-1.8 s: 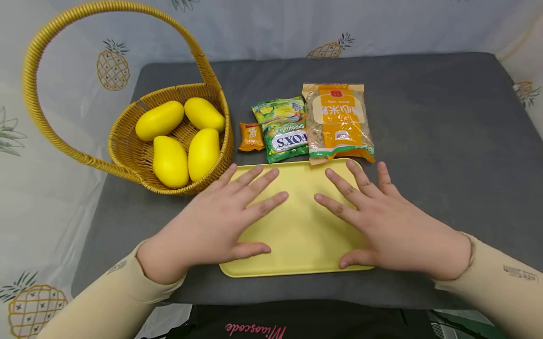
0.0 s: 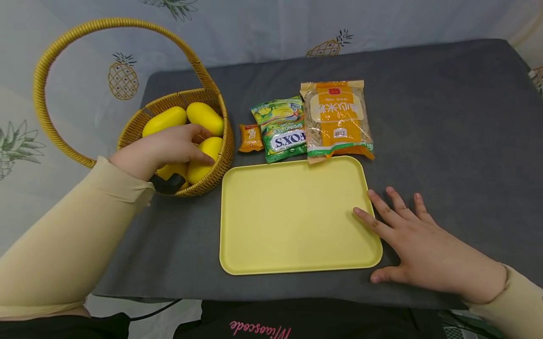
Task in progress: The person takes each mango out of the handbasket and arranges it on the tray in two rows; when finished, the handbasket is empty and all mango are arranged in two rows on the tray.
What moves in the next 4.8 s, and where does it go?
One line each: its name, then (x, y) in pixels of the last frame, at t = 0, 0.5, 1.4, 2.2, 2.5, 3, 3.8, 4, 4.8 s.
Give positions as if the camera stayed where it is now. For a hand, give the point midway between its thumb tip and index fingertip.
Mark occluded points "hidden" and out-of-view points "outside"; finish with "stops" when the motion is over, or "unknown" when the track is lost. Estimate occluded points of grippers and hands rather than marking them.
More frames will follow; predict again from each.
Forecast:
yellow mango: (204, 159) (204, 159) (187, 137) (259, 181) (261, 181) (259, 180) (256, 185) stops
left hand: (209, 147) (209, 147) (184, 121) (253, 170) (258, 172) (254, 165) (250, 169) (251, 168) (246, 169)

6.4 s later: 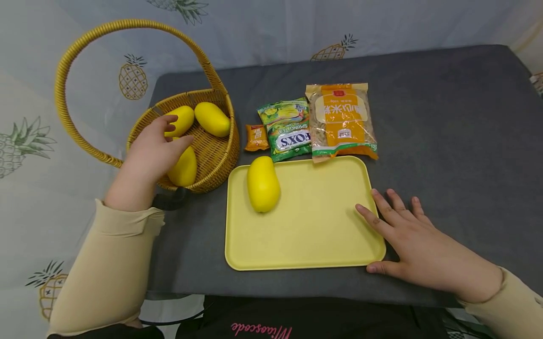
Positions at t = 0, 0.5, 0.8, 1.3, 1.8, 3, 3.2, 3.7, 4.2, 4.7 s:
yellow mango: (183, 166) (186, 163) (191, 159) (202, 155) (200, 144) (276, 167) (299, 172) (321, 177) (330, 184) (334, 187)
left hand: (181, 122) (185, 138) (184, 145) (200, 142) (196, 130) (275, 158) (300, 163) (324, 169) (335, 175) (337, 175)

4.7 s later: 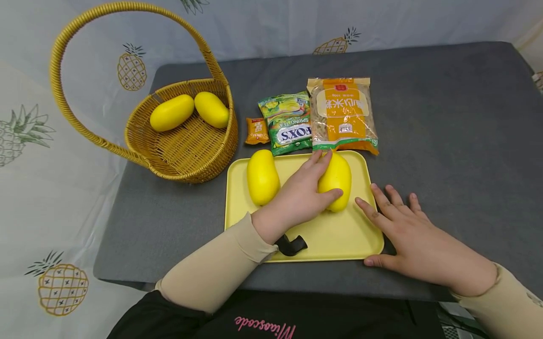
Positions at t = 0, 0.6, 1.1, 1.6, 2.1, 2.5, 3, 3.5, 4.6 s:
yellow mango: (212, 109) (212, 109) (212, 109) (212, 109) (212, 109) (212, 109) (212, 109) (215, 111) (209, 97)
left hand: (338, 170) (338, 171) (338, 180) (285, 123) (207, 71) (200, 79) (195, 87) (213, 94) (205, 80)

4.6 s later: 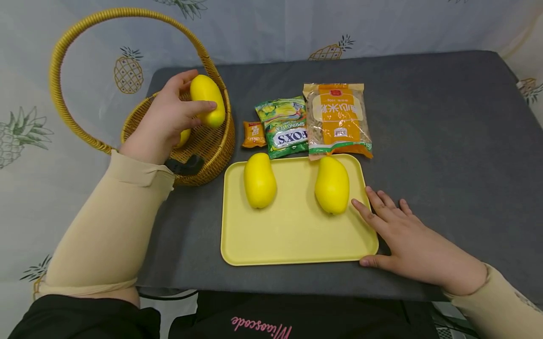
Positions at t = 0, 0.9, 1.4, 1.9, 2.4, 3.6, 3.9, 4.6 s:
yellow mango: (208, 101) (229, 147) (234, 173) (235, 197) (235, 211) (240, 218) stops
left hand: (203, 84) (226, 139) (231, 169) (234, 194) (235, 208) (241, 213) stops

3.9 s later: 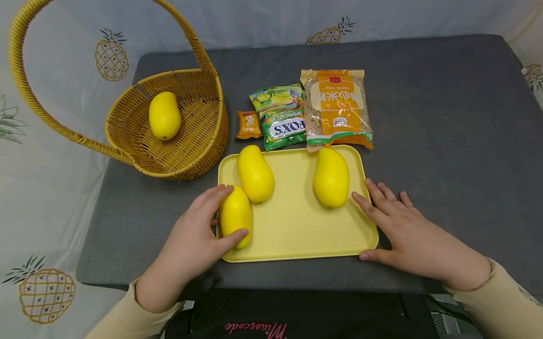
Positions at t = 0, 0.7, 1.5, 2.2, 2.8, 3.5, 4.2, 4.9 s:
yellow mango: (165, 116) (165, 116) (165, 116) (165, 116) (162, 118) (168, 113) (182, 105) (203, 96)
left hand: (238, 211) (237, 208) (186, 145) (146, 58) (155, 81) (168, 101) (181, 95) (207, 90)

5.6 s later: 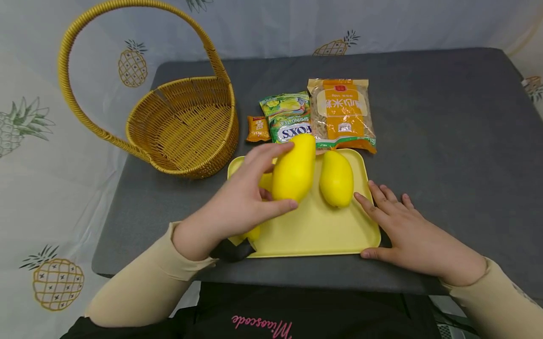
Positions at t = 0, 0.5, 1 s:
yellow mango: (294, 169) (326, 219) (318, 220)
left hand: (295, 174) (332, 225) (326, 228)

